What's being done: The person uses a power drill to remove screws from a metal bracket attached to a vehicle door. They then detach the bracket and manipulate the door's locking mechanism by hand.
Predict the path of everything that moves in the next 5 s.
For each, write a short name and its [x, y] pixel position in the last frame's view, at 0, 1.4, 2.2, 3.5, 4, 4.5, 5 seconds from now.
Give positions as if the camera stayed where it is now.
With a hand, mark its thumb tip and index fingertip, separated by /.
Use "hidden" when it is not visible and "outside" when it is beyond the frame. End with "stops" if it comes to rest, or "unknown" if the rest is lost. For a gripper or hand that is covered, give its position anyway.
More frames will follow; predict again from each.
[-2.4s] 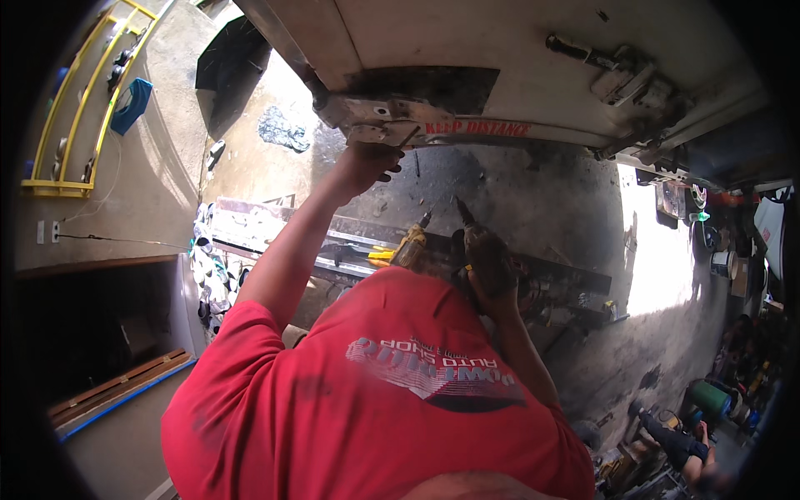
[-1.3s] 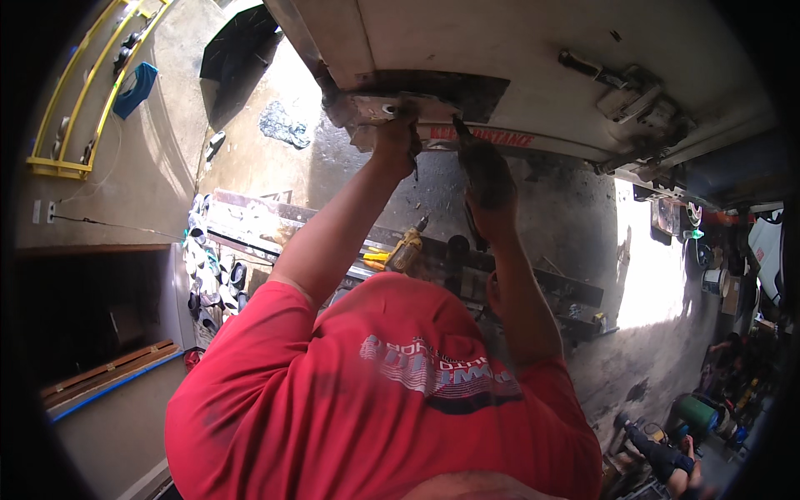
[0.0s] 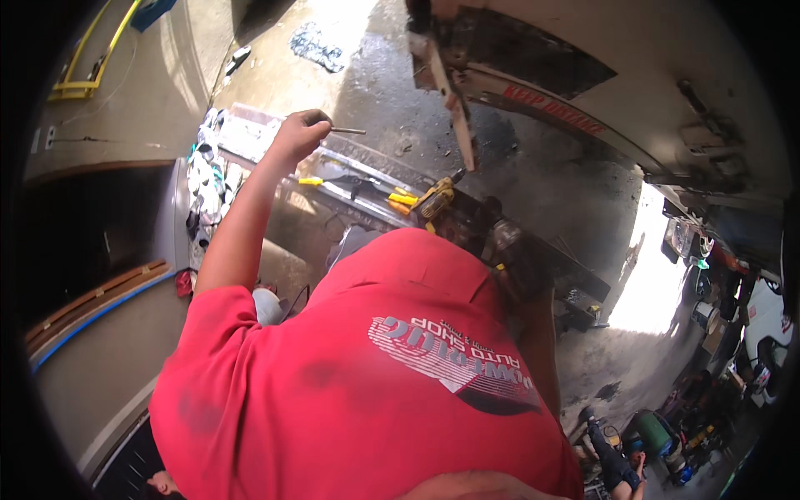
grey cordless power drill: [515, 250] [431, 180] [447, 192] [391, 188] [396, 190] [407, 209] [436, 216]
long thin metal bit: [349, 130] [340, 174] hidden hidden hidden hidden hidden
left hand: [327, 130]/[331, 133] [328, 170]/[322, 170] [333, 166]/[329, 164] [331, 164]/[319, 164] [327, 162]/[319, 166] [316, 160]/[311, 161] [359, 163]/[366, 161]
right hand: [505, 271]/[508, 249] [413, 196]/[416, 167] [424, 208]/[425, 174] [382, 209]/[395, 160] [382, 208]/[397, 168] [397, 224]/[410, 183] [416, 239]/[434, 204]

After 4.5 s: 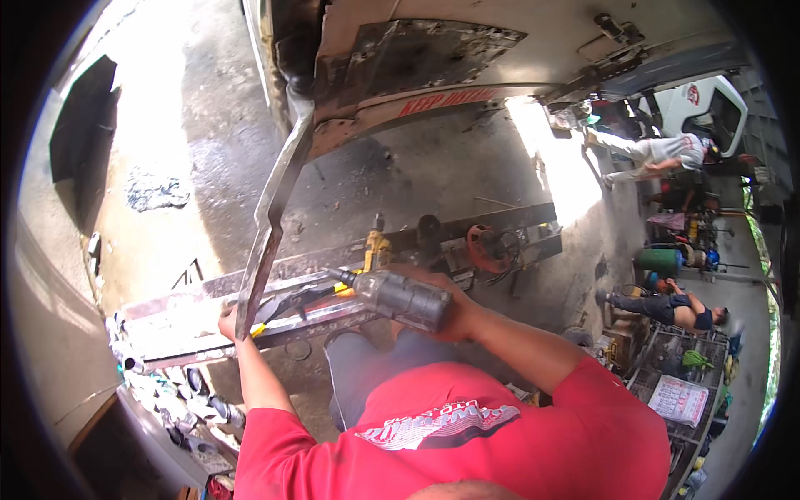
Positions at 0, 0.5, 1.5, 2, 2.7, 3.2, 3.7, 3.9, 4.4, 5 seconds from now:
grey cordless power drill: [400, 297] [440, 283] [490, 270] [481, 269] [402, 193] [401, 184] [398, 185] [403, 185] [406, 186] [400, 199]
small screw: hidden [316, 282] [410, 214] [393, 211] hidden hidden hidden hidden hidden hidden
left hand: [237, 306]/[233, 309] [305, 290]/[308, 282] [393, 212]/[403, 208] [384, 206]/[381, 208] [349, 77]/[363, 82] [350, 68]/[359, 71] [341, 67]/[352, 75] [341, 70]/[354, 77] [383, 88]/[384, 94] [387, 94]/[382, 95]
right hand: [401, 318]/[382, 271] [437, 319]/[431, 275] [479, 298]/[480, 273] [465, 300]/[463, 265] [391, 206]/[426, 139] [388, 193]/[416, 124] [386, 198]/[416, 127] [386, 201]/[417, 129] [387, 202]/[412, 130] [386, 196]/[396, 145]

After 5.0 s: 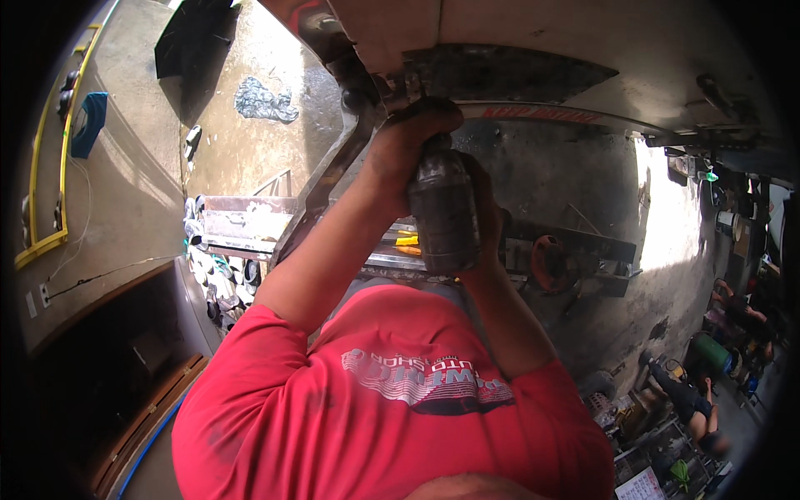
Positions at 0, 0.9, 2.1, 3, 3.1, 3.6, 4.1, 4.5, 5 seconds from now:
grey cordless power drill: [442, 207] [441, 207] [446, 216] [465, 251] [462, 250] [438, 217] [439, 203] stops
left hand: [450, 115]/[450, 112] [453, 113]/[452, 111] [425, 111]/[457, 123] [435, 135]/[445, 114] [434, 133]/[442, 111] [425, 110]/[440, 106] [416, 99]/[436, 102] [419, 101]/[436, 105] [441, 116]/[441, 119]
right hand: [433, 200]/[455, 159] [425, 201]/[454, 156] [434, 226]/[469, 174] [449, 257]/[479, 213] [445, 257]/[478, 210] [429, 224]/[463, 178] [427, 208]/[459, 162] [421, 208]/[454, 160] [420, 206]/[451, 160]

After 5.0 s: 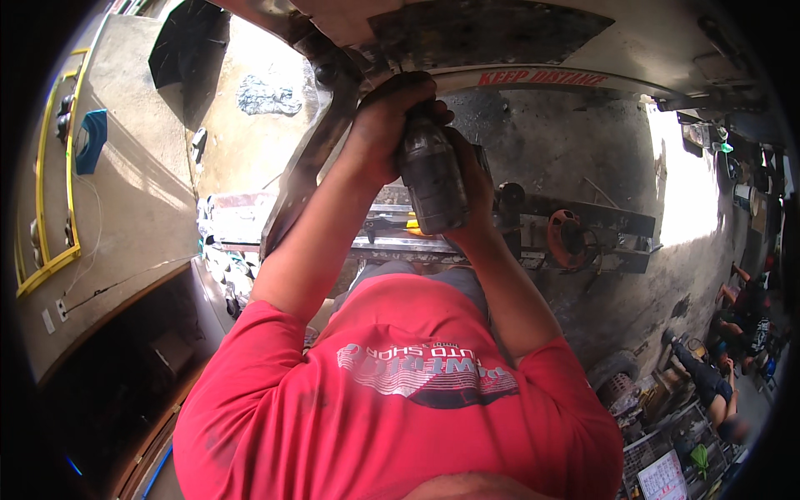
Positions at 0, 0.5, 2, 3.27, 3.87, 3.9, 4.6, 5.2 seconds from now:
grey cordless power drill: [431, 175] [427, 178] [423, 182] [422, 182] [420, 185] [421, 185] [423, 173] [448, 196]
left hand: [428, 85]/[429, 88] [436, 91]/[437, 95] [439, 103]/[433, 112] [439, 100]/[434, 109] [440, 100]/[435, 107] [441, 100]/[434, 107] [437, 93]/[433, 101] [433, 109]/[453, 128]
right hand: [417, 182]/[444, 130] [413, 180]/[440, 131] [411, 176]/[439, 131] [419, 167]/[426, 142] [428, 162]/[426, 144] [427, 160]/[426, 144] [410, 167]/[434, 126] [439, 210]/[464, 161]

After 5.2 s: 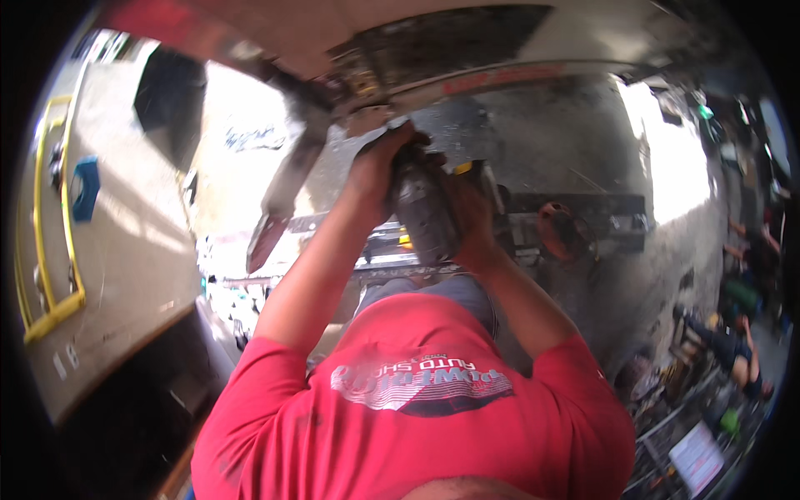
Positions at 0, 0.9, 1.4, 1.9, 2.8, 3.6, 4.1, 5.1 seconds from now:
grey cordless power drill: [425, 206] [537, 296] [577, 331] [573, 356] [562, 405] [244, 291] [246, 265] [240, 286]
left hand: [397, 127]/[420, 141] [571, 499]/[599, 484] outside/[631, 497] [619, 453]/[645, 446] [531, 368]/[567, 337] [260, 299]/[239, 289] [264, 267]/[253, 260] [265, 210]/[269, 193]
right hand: [419, 221]/[433, 170] [506, 331]/[539, 295] [549, 342]/[578, 304] [568, 344]/[585, 319] [548, 350]/[550, 314] [504, 325]/[506, 293] [503, 336]/[513, 309] [491, 280]/[496, 259]

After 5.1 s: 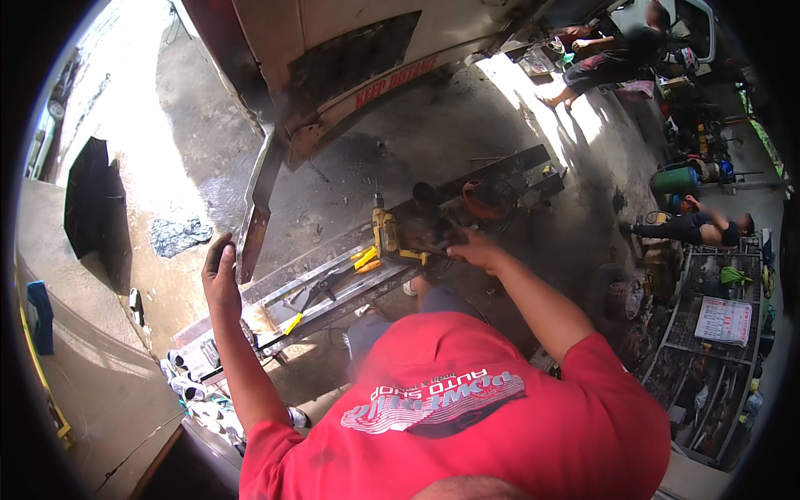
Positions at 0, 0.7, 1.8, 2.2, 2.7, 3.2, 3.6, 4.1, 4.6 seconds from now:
metal door hinge bracket: [259, 206] [264, 195] [351, 67] [362, 64] [379, 49] [391, 51] [386, 65] [398, 63] hidden
left hand: [229, 250]/[227, 237] [250, 296]/[238, 284] [347, 123]/[339, 79] [345, 117]/[335, 80] [351, 118]/[338, 81] [350, 119]/[341, 80] [348, 133]/[330, 88] [360, 306]/[333, 292] [312, 309]/[291, 308]
right hand: [450, 249]/[445, 234] [359, 94]/[354, 91] [362, 97]/[364, 68] [360, 109]/[370, 68] [364, 102]/[374, 61] [346, 102]/[363, 65] [365, 111]/[367, 73] [496, 112]/[484, 80] unknown

